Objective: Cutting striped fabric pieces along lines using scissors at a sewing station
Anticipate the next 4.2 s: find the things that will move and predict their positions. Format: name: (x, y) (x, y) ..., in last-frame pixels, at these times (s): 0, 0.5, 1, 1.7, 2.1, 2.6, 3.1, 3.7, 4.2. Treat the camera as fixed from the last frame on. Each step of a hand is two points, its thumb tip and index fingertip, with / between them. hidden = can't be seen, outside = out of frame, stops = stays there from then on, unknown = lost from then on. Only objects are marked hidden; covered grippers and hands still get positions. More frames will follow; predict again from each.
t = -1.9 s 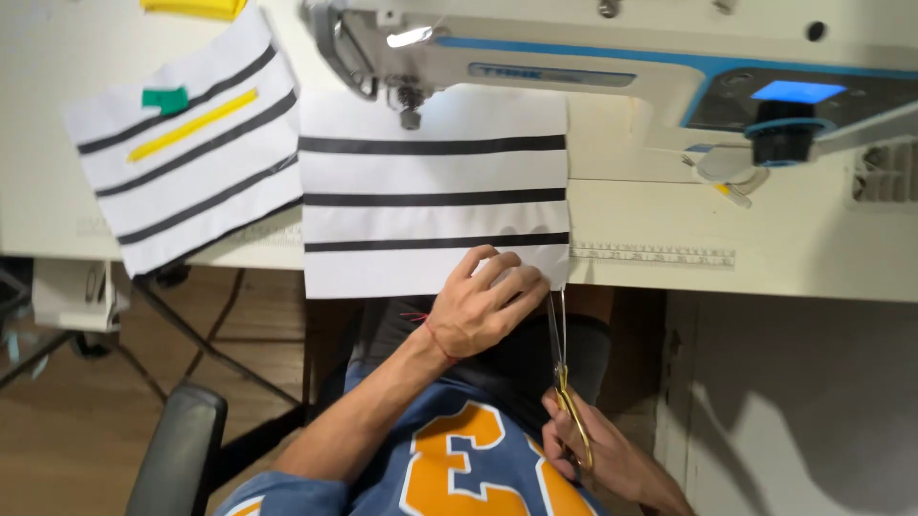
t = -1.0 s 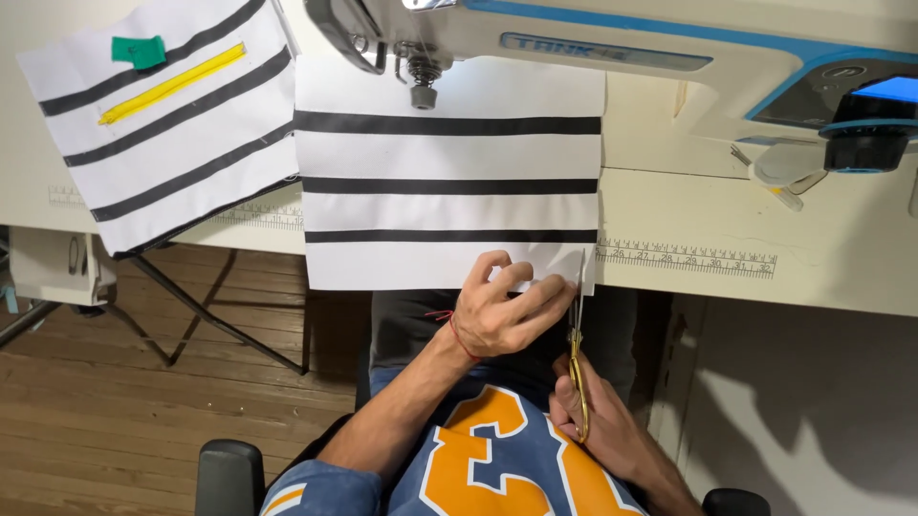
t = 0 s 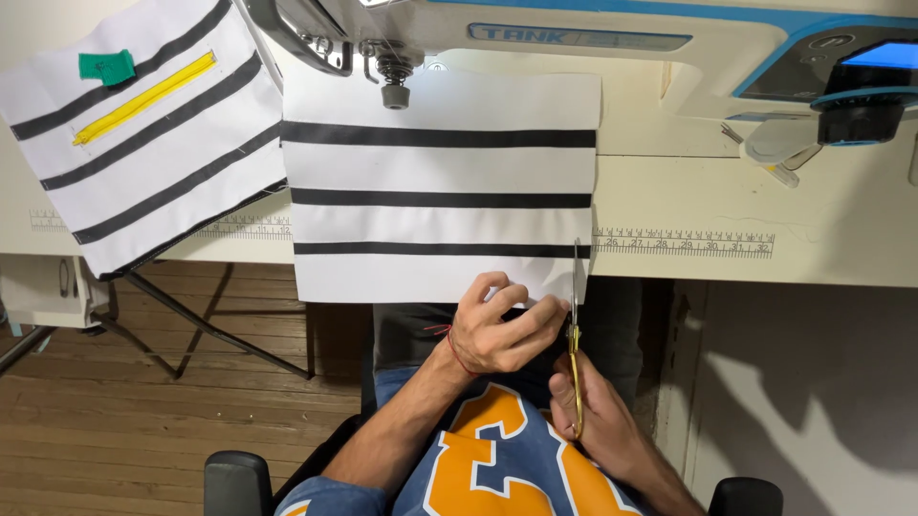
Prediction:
gold-handled scissors: (574, 338) (575, 330) (572, 326) (570, 313) (567, 305) (570, 288) (595, 263) (599, 239) (595, 223)
white fabric panel with three black stripes: (442, 193) (450, 200) (448, 202) (442, 206) (438, 212) (438, 212) (456, 202) (456, 191) (456, 192)
left hand: (565, 304)/(559, 313) (556, 319)/(561, 320) (554, 325)/(559, 321) (548, 326)/(547, 330) (539, 330)/(534, 339) (539, 333)/(537, 342) (578, 349)/(579, 312) (597, 333)/(606, 248) (578, 309)/(602, 250)
right hand: (552, 377)/(550, 378) (551, 368)/(537, 343) (548, 364)/(538, 362) (545, 345)/(544, 366) (544, 335)/(546, 360) (550, 318)/(551, 345) (576, 289)/(572, 319) (592, 266)/(559, 287) (584, 241)/(547, 265)

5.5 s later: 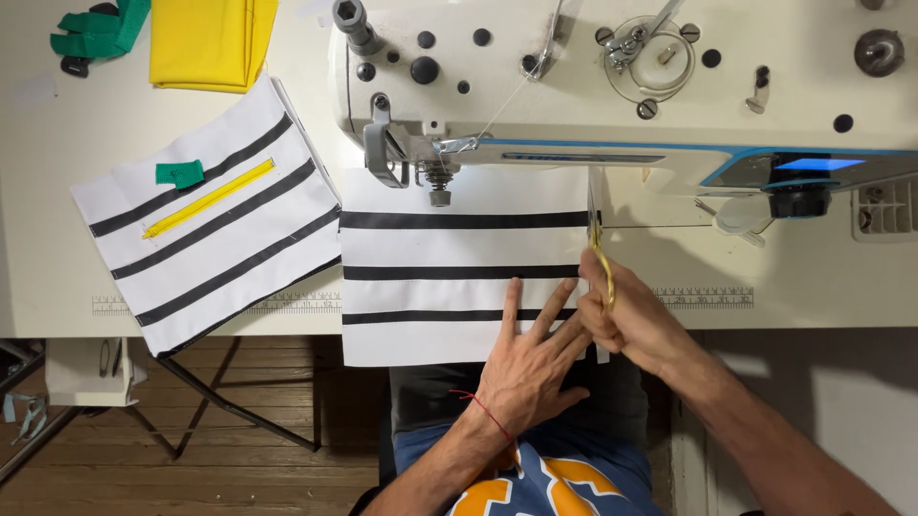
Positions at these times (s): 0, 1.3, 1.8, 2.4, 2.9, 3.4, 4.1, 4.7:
white fabric panel with three black stripes: (468, 267) (470, 285) (469, 282) (207, 239) (222, 233) (217, 231) (209, 225) (214, 248)
left hand: (585, 394)/(596, 318) (419, 320)/(384, 289) (355, 280)/(345, 268) (71, 292)/(78, 280) (77, 220)/(79, 218) (61, 220)/(82, 231) (26, 250)/(72, 239) (111, 281)/(104, 308)

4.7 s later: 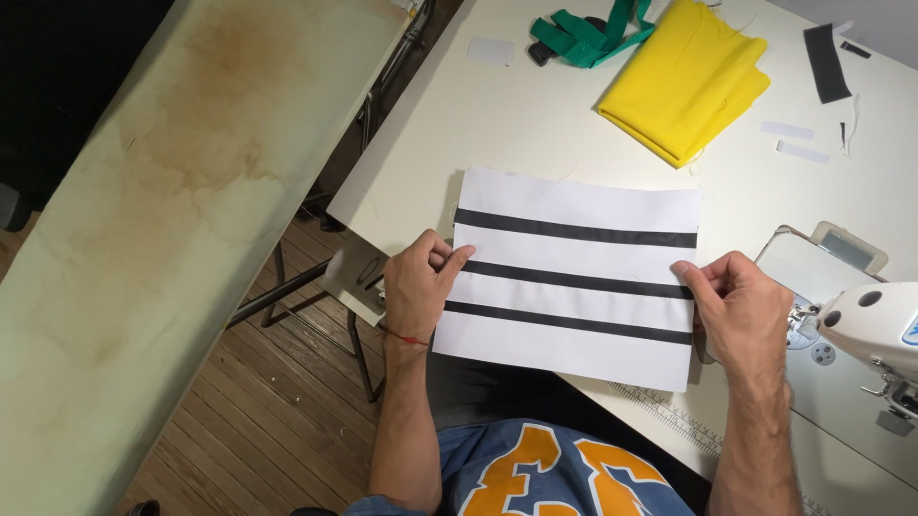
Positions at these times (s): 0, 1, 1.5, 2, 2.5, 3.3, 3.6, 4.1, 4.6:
white fabric panel with three black stripes: (572, 280) (590, 202) (622, 177) (605, 198) (591, 204) (597, 133) (588, 122) (574, 133) (578, 158)
striped fabric panel with yellow zipper: hidden (602, 83) (631, 139) hidden hidden hidden (527, 198) (541, 222) (489, 220)
left hand: (473, 249)/(449, 264) (448, 183)/(437, 168) (451, 176)/(436, 148) (436, 148)/(433, 133) (420, 140)/(450, 113) (427, 44)/(446, 41) (436, 0)/(437, 27) (437, 16)/(438, 32) (412, 77)/(418, 69)
right hand: (680, 264)/(696, 290) (723, 193)/(750, 192) (776, 185)/(828, 187) (843, 146)/outside (819, 147)/(804, 130) (808, 55)/(802, 69) (786, 11)/(792, 31) (756, 10)/(755, 29) (776, 61)/(787, 65)

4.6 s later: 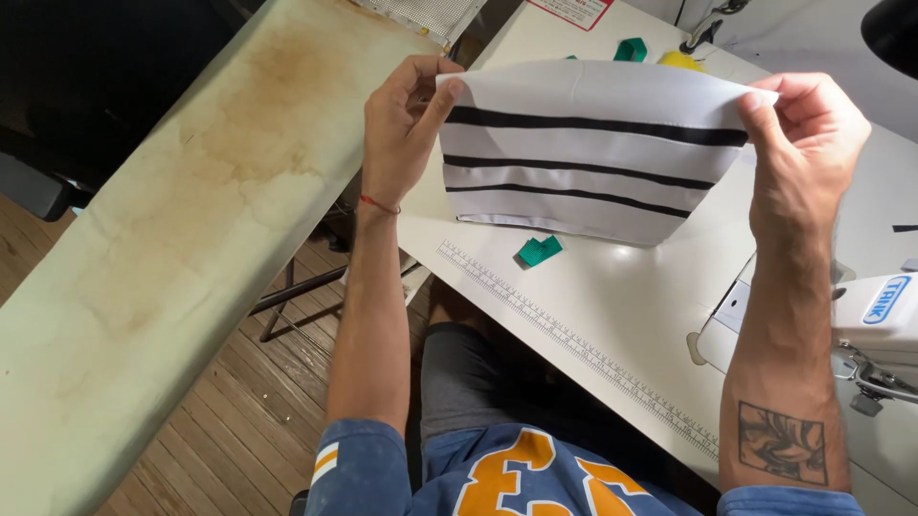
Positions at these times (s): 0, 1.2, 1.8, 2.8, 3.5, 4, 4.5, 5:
white fabric panel with three black stripes: (585, 158) (569, 199) (863, 346) (741, 510) (785, 454) (853, 485) (810, 446) (829, 460)
striped fabric panel with yellow zipper: (502, 222) (532, 175) stops
left hand: (457, 80)/(459, 79) (478, 184)/(467, 161) (819, 331)/(894, 224) outside/(880, 482) (896, 391)/(886, 396) outside/(913, 497) outside outside
right hand: (743, 89)/(751, 92) (664, 237)/(712, 204) (880, 292)/outside outside outside outside outside outside

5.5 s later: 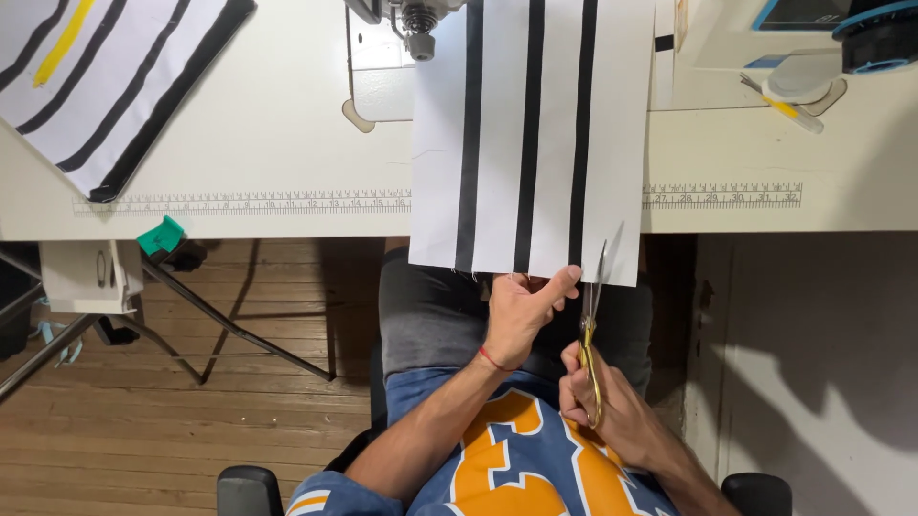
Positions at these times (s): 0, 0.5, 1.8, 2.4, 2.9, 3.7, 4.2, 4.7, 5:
right hand: (577, 370)/(573, 386) (568, 369)/(567, 382) (558, 372)/(560, 385) stops

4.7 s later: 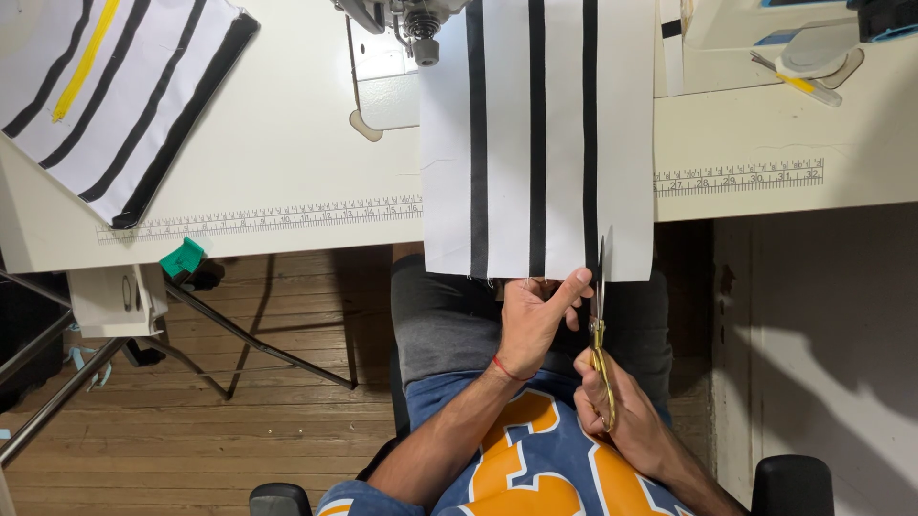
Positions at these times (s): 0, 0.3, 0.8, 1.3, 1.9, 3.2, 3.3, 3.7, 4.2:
gold-handled scissors: (598, 334) (598, 334) (597, 338) (596, 336) (596, 333) (599, 305) (600, 299) (600, 291) (598, 280)
white fabric panel with three black stripes: (538, 139) (538, 139) (538, 150) (537, 158) (539, 179) (540, 209) (545, 212) (540, 225) (542, 239)
left hand: (587, 270)/(589, 297) (586, 271)/(587, 297) (586, 286)/(587, 309) (581, 299)/(577, 314) (582, 318)/(591, 317) (549, 337)/(581, 327) (549, 339)/(582, 332) (577, 357)/(569, 322) (571, 365)/(580, 359)
right hand: (583, 371)/(589, 390) (582, 372)/(588, 392) (577, 376)/(586, 395) (578, 374)/(586, 395) (575, 370)/(584, 393) (579, 342)/(585, 369) (582, 335)/(588, 366) (583, 322)/(588, 358) (584, 312)/(593, 348)

